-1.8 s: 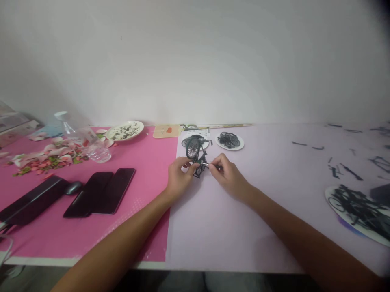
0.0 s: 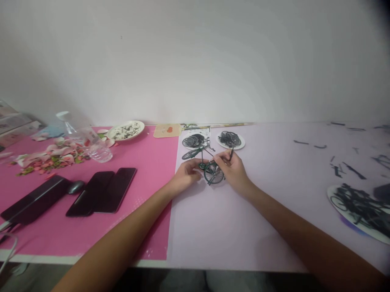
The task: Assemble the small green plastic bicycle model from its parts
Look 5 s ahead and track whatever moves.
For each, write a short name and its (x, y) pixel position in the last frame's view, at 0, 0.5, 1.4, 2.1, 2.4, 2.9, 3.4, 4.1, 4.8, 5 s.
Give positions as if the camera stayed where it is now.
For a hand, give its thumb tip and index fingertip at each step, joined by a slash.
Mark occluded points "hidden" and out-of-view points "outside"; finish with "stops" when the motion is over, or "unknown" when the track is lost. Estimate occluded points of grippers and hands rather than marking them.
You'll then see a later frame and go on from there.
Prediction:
small black-handled screwdriver: (232, 153) (233, 154) (233, 154) (229, 165) (230, 165) (231, 166) (232, 166) (223, 170) stops
left hand: (202, 178)/(208, 162) (200, 179)/(207, 162) (201, 170)/(207, 161) (203, 162)/(205, 165) stops
right hand: (216, 156)/(227, 160) (216, 155)/(229, 159) (217, 154)/(229, 159) (216, 163)/(228, 166) (210, 170)/(220, 172) (209, 169)/(220, 173) (226, 163)/(228, 167) (214, 166)/(221, 173) stops

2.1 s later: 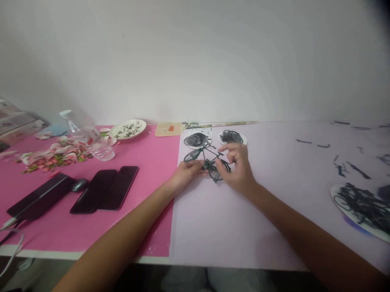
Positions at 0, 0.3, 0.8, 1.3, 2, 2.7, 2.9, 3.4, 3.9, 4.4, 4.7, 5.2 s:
small black-handled screwdriver: (231, 164) (232, 164) (233, 165) (234, 165) (225, 169) (225, 169) (225, 169) (241, 164) (225, 171) (234, 162) (230, 156) (219, 166)
left hand: (204, 161)/(207, 163) (204, 161)/(207, 164) (204, 162)/(208, 164) (203, 160)/(205, 163) (203, 160)/(205, 163) (203, 160)/(205, 162) (204, 160)/(205, 162) (202, 159)/(204, 160) (201, 159)/(203, 159) stops
right hand: (218, 162)/(230, 165) (211, 168)/(221, 171) (211, 168)/(221, 172) (228, 161)/(230, 165) (215, 164)/(223, 171) (216, 165)/(223, 171) (216, 165)/(223, 172) (237, 163)/(229, 167) (219, 174)/(222, 172) (227, 163)/(227, 152) (229, 158)/(223, 158) (211, 165)/(209, 162)

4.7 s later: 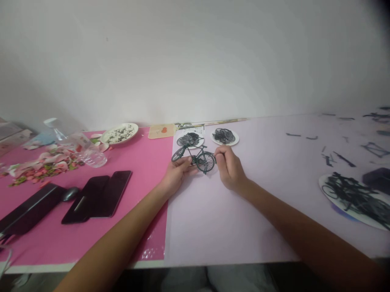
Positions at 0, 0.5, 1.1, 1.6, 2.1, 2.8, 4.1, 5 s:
small black-handled screwdriver: (220, 154) (211, 165) (210, 165) (211, 166) (210, 166) (209, 166) (224, 147) (220, 150)
left hand: (193, 158)/(194, 159) (193, 158)/(193, 158) (194, 158)/(194, 159) (198, 166)/(195, 159) (199, 164)/(195, 159) (199, 163)/(197, 160) (197, 163)/(196, 158) (193, 158)/(196, 160)
right hand: (219, 156)/(214, 157) (203, 164)/(200, 162) (204, 164)/(201, 162) (205, 164)/(201, 162) (204, 165)/(200, 163) (203, 165)/(200, 164) (210, 151)/(221, 155) (205, 156)/(218, 158)

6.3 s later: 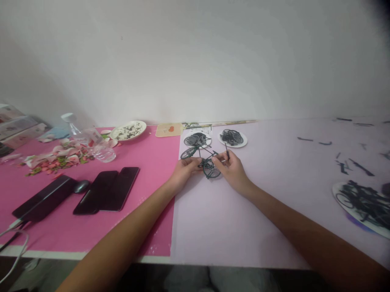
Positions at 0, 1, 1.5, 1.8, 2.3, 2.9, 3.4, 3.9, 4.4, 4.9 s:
left hand: (202, 159)/(204, 160) (202, 159)/(204, 160) (202, 159)/(203, 160) (202, 159)/(204, 160) (203, 159)/(204, 160) (203, 159)/(204, 160) (201, 160)/(204, 160) (191, 153)/(196, 151) (194, 152)/(193, 150) (196, 154)/(194, 150)

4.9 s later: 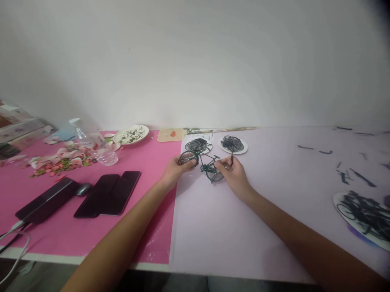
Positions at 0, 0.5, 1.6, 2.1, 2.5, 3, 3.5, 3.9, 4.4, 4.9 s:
small green bicycle model: (203, 162) (204, 163) (210, 164) (212, 164) (212, 165) (207, 160) (207, 164) (209, 164) (212, 163) (224, 148)
small black-handled screwdriver: (232, 157) (233, 158) (237, 158) (232, 158) (230, 158) (223, 165) (226, 166) (231, 163) (234, 162) (245, 154)
left hand: (196, 161)/(195, 156) (197, 161)/(196, 156) (200, 168)/(201, 159) (203, 170)/(203, 166) (204, 169)/(201, 178) (200, 164)/(197, 176) (213, 181)/(211, 159) (215, 192)/(210, 157) (217, 198)/(214, 160) (212, 188)/(210, 158)
right hand: (216, 162)/(229, 165) (218, 161)/(230, 165) (224, 160)/(232, 163) (223, 163)/(228, 164) (222, 164)/(225, 165) (213, 172)/(223, 177) (209, 173)/(224, 177) (212, 170)/(226, 173) (216, 165)/(230, 173) (228, 156)/(233, 154)

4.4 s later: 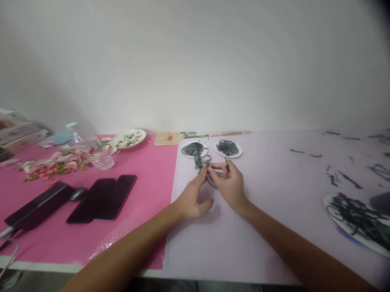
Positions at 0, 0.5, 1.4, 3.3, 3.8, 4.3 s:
small green bicycle model: (204, 166) (215, 152) (263, 127) (266, 133) stops
small black-handled screwdriver: (227, 165) (238, 157) (289, 126) hidden hidden (354, 204)
white plate piled with bicycle frames: (359, 221) (359, 221) (359, 221) (359, 221) (325, 206) (307, 198)
left hand: (211, 201)/(208, 163) (207, 191)/(205, 162) (204, 190)/(211, 174) (205, 191)/(213, 187) stops
right hand: (211, 168)/(224, 176) (222, 159)/(227, 158) (277, 132)/(281, 129) unknown

